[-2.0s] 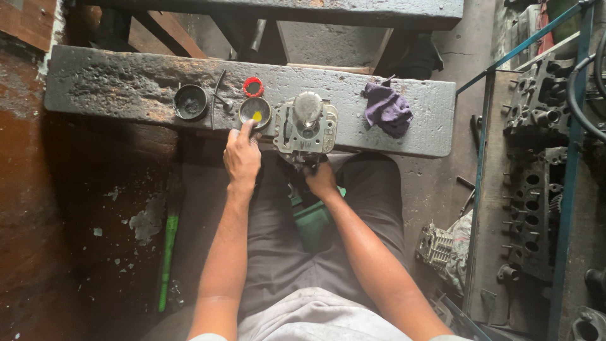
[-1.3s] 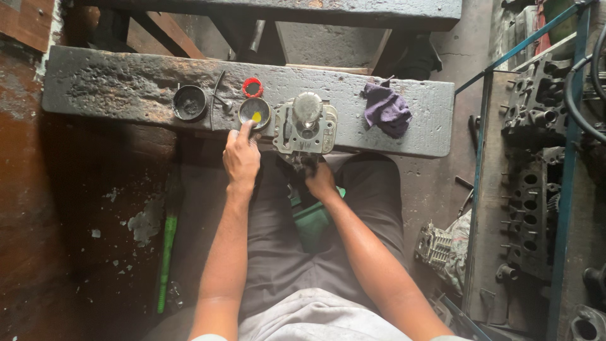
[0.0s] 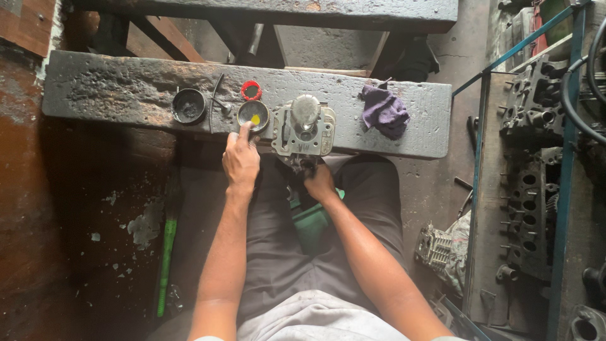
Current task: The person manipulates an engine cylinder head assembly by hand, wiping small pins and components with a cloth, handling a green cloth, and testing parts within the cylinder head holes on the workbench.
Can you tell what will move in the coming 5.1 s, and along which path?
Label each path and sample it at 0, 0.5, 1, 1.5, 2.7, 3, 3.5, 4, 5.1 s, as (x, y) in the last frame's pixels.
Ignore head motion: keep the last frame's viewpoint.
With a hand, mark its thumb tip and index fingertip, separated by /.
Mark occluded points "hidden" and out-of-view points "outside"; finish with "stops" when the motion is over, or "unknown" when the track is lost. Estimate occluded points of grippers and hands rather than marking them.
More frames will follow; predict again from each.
left hand: (253, 141)/(249, 124) (255, 140)/(251, 124) (260, 138)/(257, 122) (258, 141)/(256, 125) (281, 165)/(287, 136) (283, 165)/(288, 136) (289, 168)/(288, 136) (292, 164)/(288, 134) (318, 168)/(301, 141)

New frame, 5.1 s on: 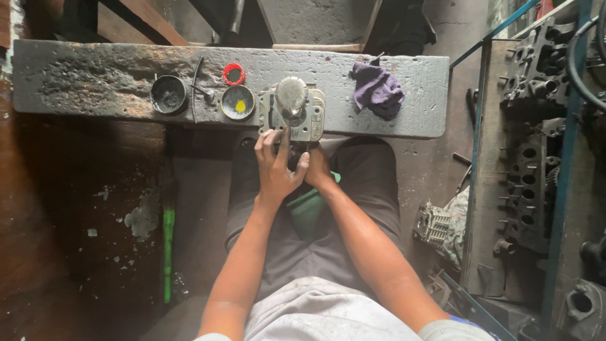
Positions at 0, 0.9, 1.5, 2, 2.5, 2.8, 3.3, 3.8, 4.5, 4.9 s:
left hand: (306, 155)/(286, 127) (312, 151)/(290, 123) (305, 160)/(285, 130) (310, 157)/(289, 127) (308, 159)/(282, 126) (310, 162)/(294, 132) (314, 158)/(294, 128) (350, 164)/(318, 132) (380, 104)/(382, 94) (401, 100)/(384, 78)
right hand: (294, 153)/(295, 143) (295, 156)/(303, 154) (296, 156)/(296, 144) stops

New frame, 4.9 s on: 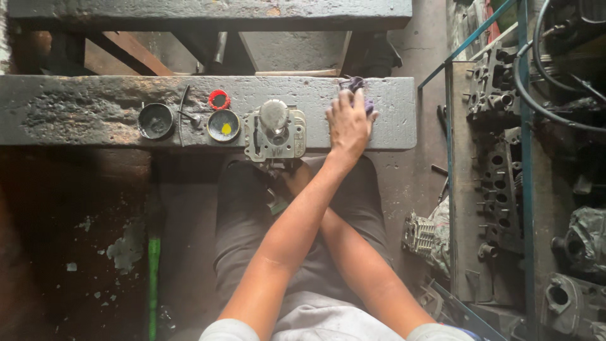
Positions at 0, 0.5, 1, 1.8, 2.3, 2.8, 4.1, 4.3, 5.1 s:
left hand: (376, 113)/(360, 94) (367, 104)/(358, 100) (367, 107)/(364, 105) (362, 113)/(360, 108) (359, 112)/(358, 109) (331, 169)/(326, 144) (289, 168)/(289, 162) (289, 169)/(285, 159) (286, 169)/(287, 167)

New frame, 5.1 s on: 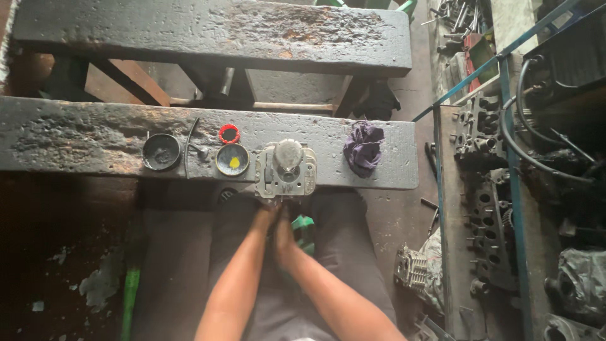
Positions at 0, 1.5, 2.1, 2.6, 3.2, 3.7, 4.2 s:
engine valve: (288, 171) (299, 181) (293, 171) (295, 173) (298, 171) (302, 170) (292, 176)
left hand: (285, 201)/(285, 198) (289, 210)/(296, 207) (287, 196)/(286, 198) (287, 208)/(282, 218) (287, 202)/(293, 204) (293, 208)/(301, 210) (287, 197)/(290, 203)
right hand: (283, 200)/(276, 203) (296, 184)/(291, 184) (284, 196)/(280, 196) (289, 195)/(284, 194) (297, 169)/(292, 166) (300, 171)/(294, 169) (297, 197)/(292, 195)

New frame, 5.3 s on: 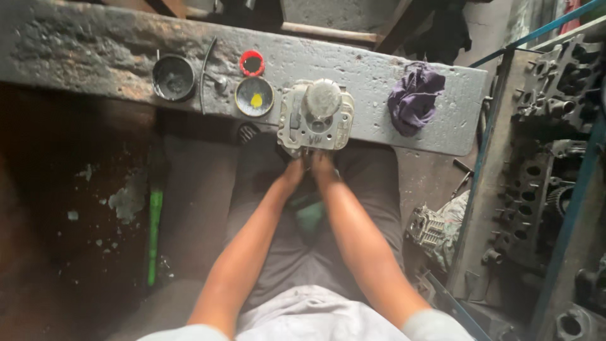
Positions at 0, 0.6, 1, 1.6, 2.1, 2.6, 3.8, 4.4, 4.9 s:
left hand: (306, 154)/(307, 155) (318, 176)/(321, 165) (292, 142)/(294, 118) (289, 143)/(302, 127) (308, 170)/(306, 134) (320, 165)/(312, 132) (334, 165)/(320, 129) (308, 147)/(308, 138) (312, 147)/(308, 136)
right hand: (313, 126)/(310, 118) (327, 119)/(327, 108) (340, 153)/(343, 141) (339, 148)/(341, 135) (308, 155)/(308, 147) (306, 153)/(311, 145) (301, 160)/(301, 151) (308, 151)/(312, 146) (314, 156)/(320, 150)

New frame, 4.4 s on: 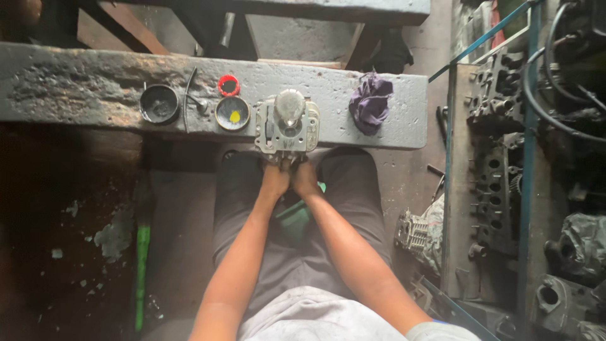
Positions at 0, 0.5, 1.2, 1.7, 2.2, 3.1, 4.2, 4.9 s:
left hand: (288, 160)/(287, 153) (291, 160)/(287, 151) (294, 170)/(297, 163) (285, 161)/(287, 164) (281, 167)/(279, 169) (281, 166)/(283, 172) (291, 168)/(291, 169) (287, 161)/(290, 160)
right hand: (289, 165)/(292, 161) (295, 170)/(300, 165) (298, 156)/(298, 151) (284, 164)/(283, 160) (277, 171)/(276, 167) (280, 167)/(279, 163) (285, 156)/(283, 152) (289, 148)/(287, 144)

